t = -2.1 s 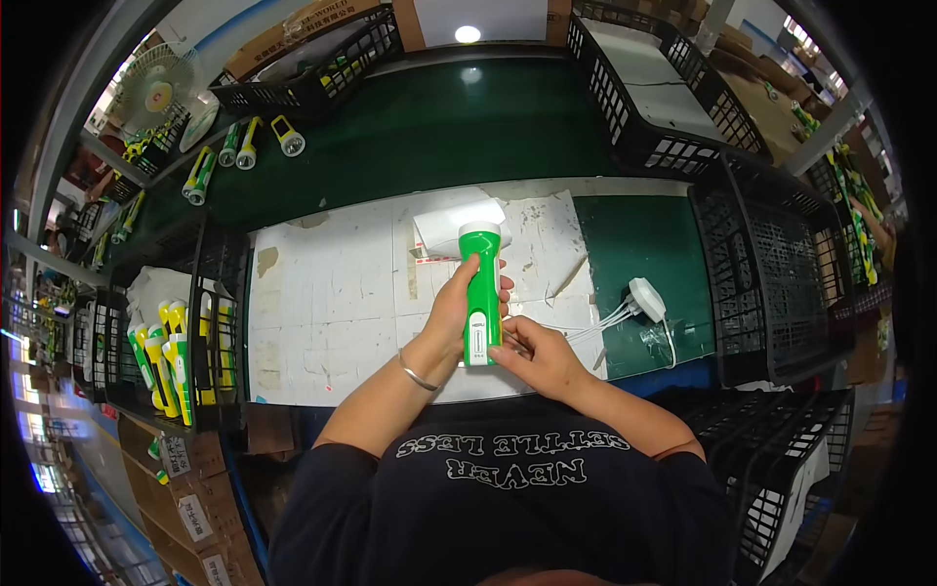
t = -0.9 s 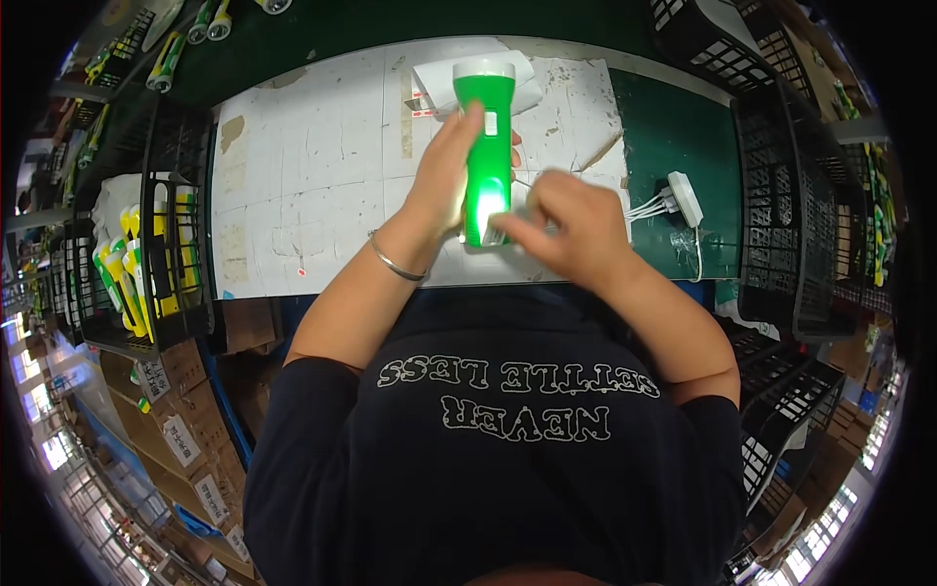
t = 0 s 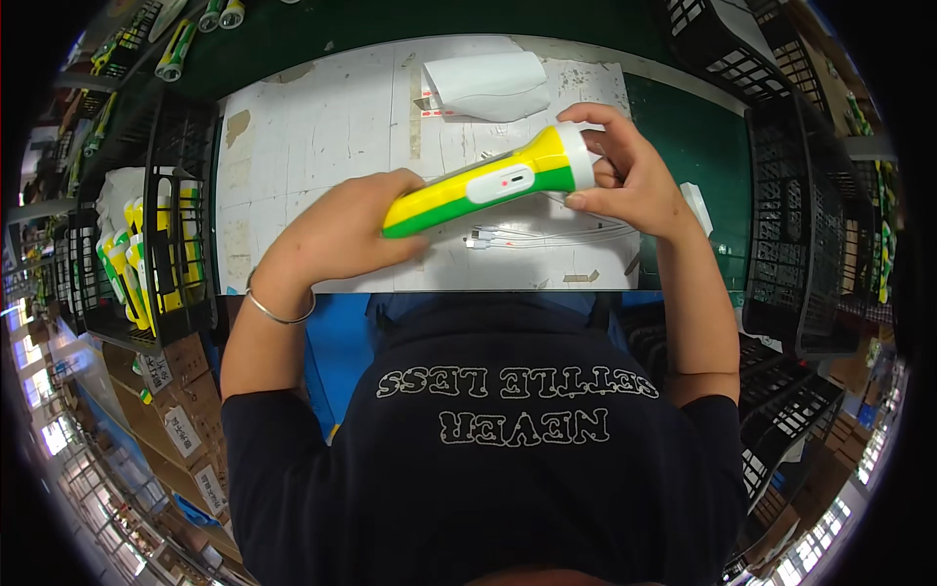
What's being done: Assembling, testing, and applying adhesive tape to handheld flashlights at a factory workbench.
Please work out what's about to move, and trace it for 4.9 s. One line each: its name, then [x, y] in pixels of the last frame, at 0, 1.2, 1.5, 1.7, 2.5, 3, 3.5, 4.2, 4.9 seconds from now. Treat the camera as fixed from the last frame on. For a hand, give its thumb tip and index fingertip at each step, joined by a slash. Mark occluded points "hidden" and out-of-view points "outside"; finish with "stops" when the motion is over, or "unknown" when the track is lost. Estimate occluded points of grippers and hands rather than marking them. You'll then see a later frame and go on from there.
green and yellow flashlight: [490, 182] [500, 135] [394, 87] [114, 206] [126, 271] [126, 271] [126, 271] [126, 271] hidden
green and yellow flashlight: outside outside outside outside outside outside [450, 76] [494, 140] [481, 134]
thin metal tool: hidden [543, 143] [554, 174] [557, 172] [524, 197] [524, 192] [541, 166] [542, 174] hidden
white charging cable: hidden [537, 156] [529, 172] [526, 172] [515, 172] [515, 172] [515, 172] [515, 172] hidden
left hand: [422, 242]/[422, 202] [488, 188]/[469, 126] [412, 138]/[363, 84] [122, 197]/[132, 192] [311, 13]/outside outside [429, 33]/[464, 50] [488, 93]/[516, 117] [472, 87]/[490, 97]
right hand: [566, 212]/[560, 122] [527, 157]/[531, 167] [533, 179]/[540, 187] [540, 179]/[540, 172] [504, 199]/[507, 184] [508, 197]/[509, 183] [532, 170]/[532, 163] [544, 184]/[549, 181] [488, 227]/[532, 218]

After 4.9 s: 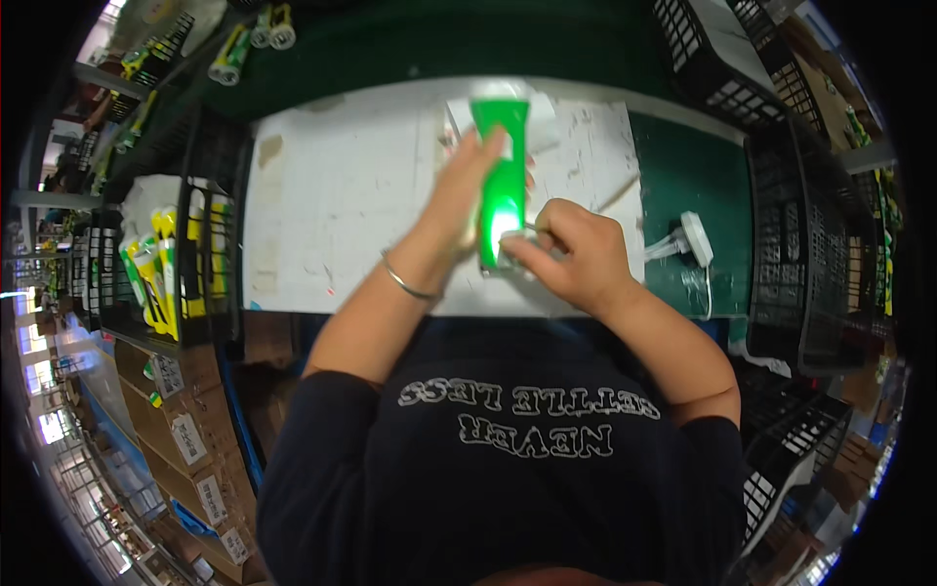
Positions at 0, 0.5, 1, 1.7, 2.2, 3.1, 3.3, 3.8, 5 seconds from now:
green and yellow flashlight: [502, 176] [526, 199] [499, 215] [511, 187] [515, 179] [142, 276] [163, 250] stops
green and yellow flashlight: [283, 25] [283, 25] [283, 25] [283, 25] [283, 25] [283, 25] [283, 25] [312, 25] [507, 185]
thin metal tool: hidden hidden [579, 195] [567, 188] [570, 186] [562, 197] [560, 204] [551, 227] [589, 217]
left hand: [495, 133]/[511, 142] [538, 233]/[533, 171] [473, 262]/[480, 214] [498, 246]/[494, 173] [494, 232]/[491, 162] [161, 282]/[139, 275] [171, 223]/[146, 211] [343, 51]/[322, 26] [500, 139]/[525, 154]
right hand: [506, 258]/[545, 251] [555, 207]/[555, 152] [545, 237]/[535, 160] [541, 203]/[546, 208] [545, 190]/[549, 197] [549, 198]/[549, 195] [539, 206]/[545, 195] [537, 226]/[542, 215] [575, 218]/[576, 216]

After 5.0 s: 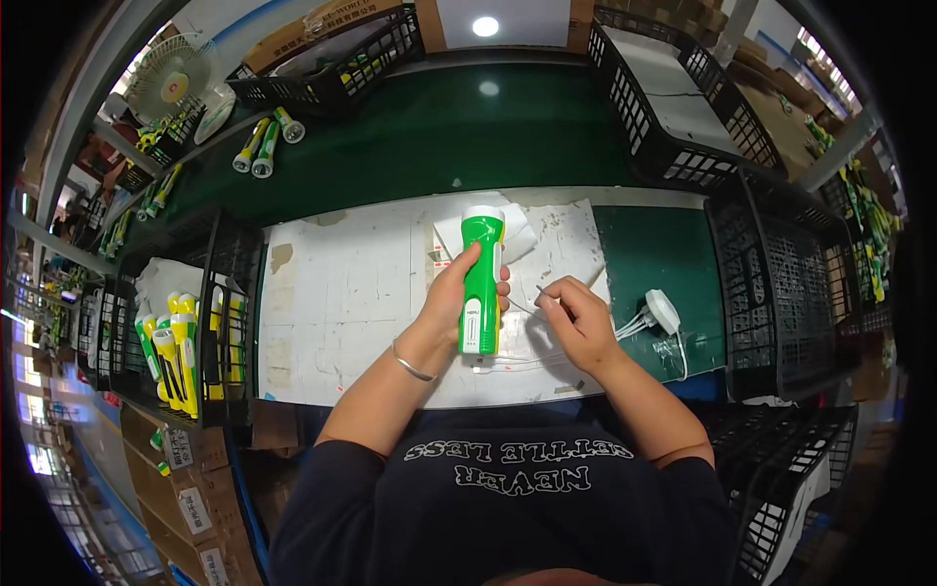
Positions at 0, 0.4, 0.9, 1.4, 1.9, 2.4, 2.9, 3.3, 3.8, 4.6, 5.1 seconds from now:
green and yellow flashlight: [482, 283] [496, 279] [487, 281] [488, 286] [490, 307] [464, 293] [482, 276] [492, 272] [258, 252] [184, 358] [184, 358]
thin metal tool: [555, 302] [543, 299] [527, 296] [510, 292] [561, 278] [522, 268] [534, 267] [535, 272] [546, 278] [537, 312] [534, 320]
white charging cable: [523, 306] hidden hidden hidden hidden [499, 287] [510, 286] [513, 286] [503, 301] stops
left hand: [473, 242]/[496, 252] [492, 245]/[507, 248] [463, 243]/[494, 245] [494, 262]/[497, 250] [462, 343]/[466, 299] [471, 335]/[462, 296] [490, 320]/[470, 279] [485, 314]/[465, 268] [292, 263]/[245, 245] [231, 187]/[212, 164] [281, 162]/[275, 138]
right hand: [543, 304]/[544, 302] [515, 321]/[525, 318] [507, 322]/[518, 319] [489, 315]/[524, 312] [538, 320]/[525, 259] [505, 293]/[513, 267] [511, 292]/[516, 292] [509, 289]/[517, 292] [529, 290]/[532, 291] [524, 313]/[524, 304] [527, 319]/[526, 314]

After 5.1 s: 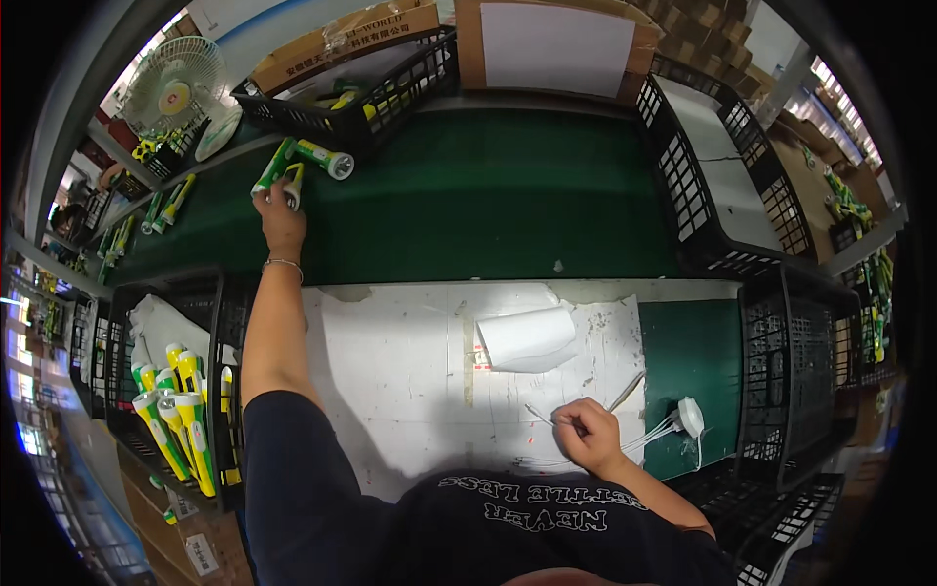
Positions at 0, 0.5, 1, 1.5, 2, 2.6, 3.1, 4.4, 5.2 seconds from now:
green and yellow flashlight: [293, 186] [470, 343] [522, 393] [557, 442] [555, 440] [557, 440] [546, 414] [539, 425] [513, 417]
thin metal tool: [568, 425] [571, 410] [594, 418] hidden hidden hidden hidden [616, 399] [595, 398]
left hand: [292, 210]/[285, 182] [439, 287]/[480, 299] [521, 354]/[543, 358] [548, 362]/[576, 354] [584, 384]/[581, 360] [587, 382]/[581, 361] [551, 390]/[558, 386] [561, 441]/[550, 400] [516, 460]/[507, 405]
right hand: [561, 423]/[561, 420] [561, 411]/[561, 407] [576, 421]/[577, 411] [543, 505]/[531, 501] [524, 503]/[520, 508] [525, 500]/[532, 510] [571, 448]/[548, 471] [582, 422]/[590, 382] [535, 411]/[543, 390]

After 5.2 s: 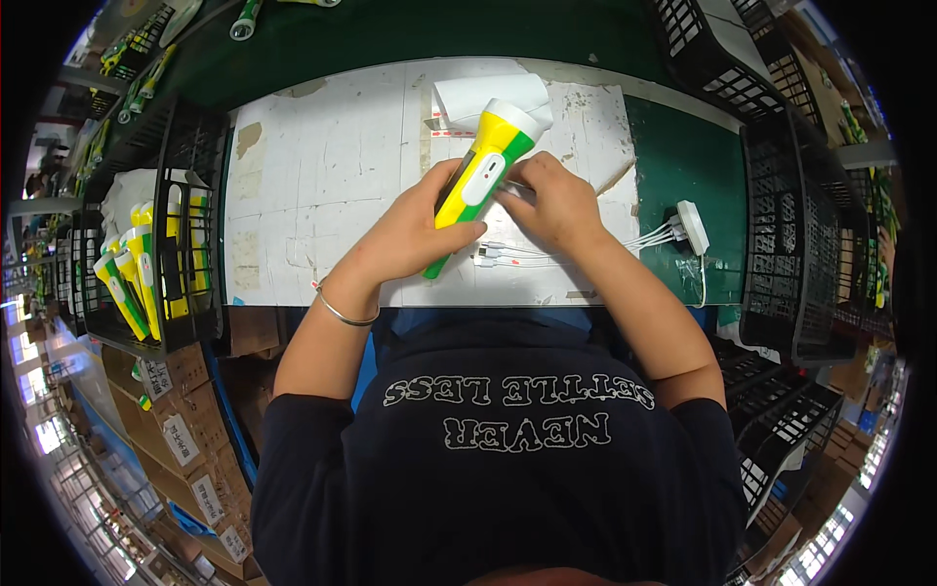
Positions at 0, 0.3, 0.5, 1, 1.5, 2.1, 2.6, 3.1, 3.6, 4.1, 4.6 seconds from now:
green and yellow flashlight: [477, 183] [487, 169] [501, 167] [481, 141] [520, 244] [517, 202] [503, 205] [278, 118] [127, 268] [126, 292] [126, 292]
green and yellow flashlight: outside outside outside outside outside outside outside outside outside [315, 4] [303, 19]
thin metal tool: [578, 162] [569, 164] [564, 165] hidden hidden [599, 147] [598, 181] [606, 185] [572, 180] [574, 175] [576, 171]
white charging cable: [515, 188] [525, 176] [531, 178] [529, 189] [539, 157] stops
left hand: [481, 233]/[472, 174] [489, 220]/[474, 159] [496, 219]/[483, 152] [475, 188]/[456, 124] [514, 301]/[549, 235] [524, 188]/[536, 170] [512, 162]/[537, 176] [290, 149]/[273, 108] [122, 225]/[91, 218] [364, 16]/outside [295, 3]/outside
right hand: [509, 195]/[519, 173] [530, 185]/[532, 186] [534, 187]/[538, 192] [532, 199]/[538, 206] [578, 175]/[561, 165] [613, 124]/[569, 132] [608, 157]/[571, 169] [609, 162]/[575, 171] [572, 159]/[545, 169] [560, 193]/[542, 199] [578, 150]/[545, 158]

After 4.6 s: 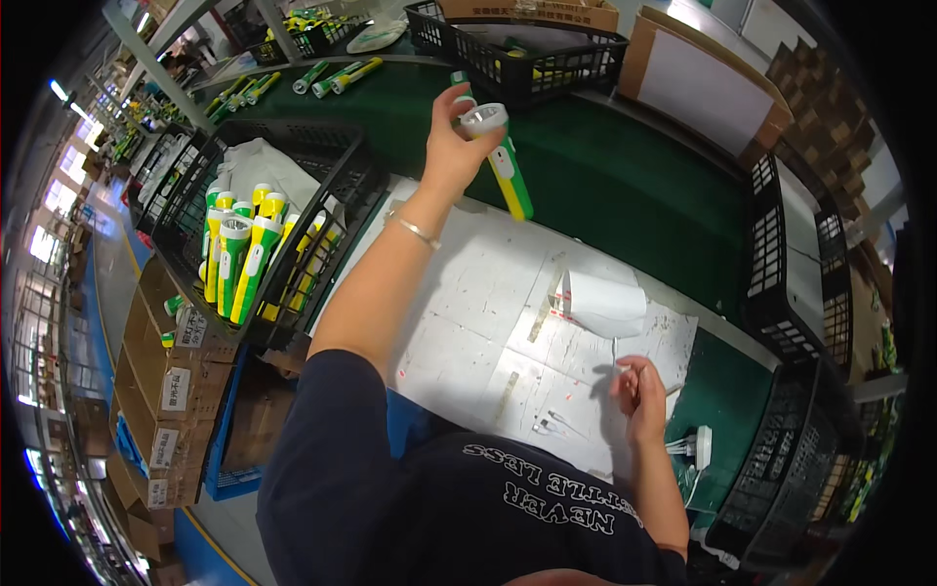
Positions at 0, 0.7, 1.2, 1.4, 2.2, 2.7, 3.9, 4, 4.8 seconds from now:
green and yellow flashlight: [501, 161] [597, 361] [600, 359] [602, 368] [593, 422] [596, 431] [603, 374] [603, 374] [587, 378]
thin metal tool: [635, 379] [625, 387] [616, 393] hidden hidden hidden [621, 398] [614, 401] hidden
left hand: [495, 133]/[467, 95] [609, 319]/[621, 335] [611, 319]/[619, 343] [613, 328]/[623, 351] [638, 367]/[640, 352] [638, 383]/[652, 359] [627, 352]/[625, 350] [627, 352]/[626, 351] [614, 367]/[612, 356]
right hand: [644, 366]/[617, 361] [564, 408]/[569, 403] [620, 404]/[617, 407] [586, 418]/[587, 409] [544, 463]/[533, 463] [541, 479]/[530, 471] [617, 416]/[622, 415] [616, 414]/[622, 414] [603, 392]/[627, 407]

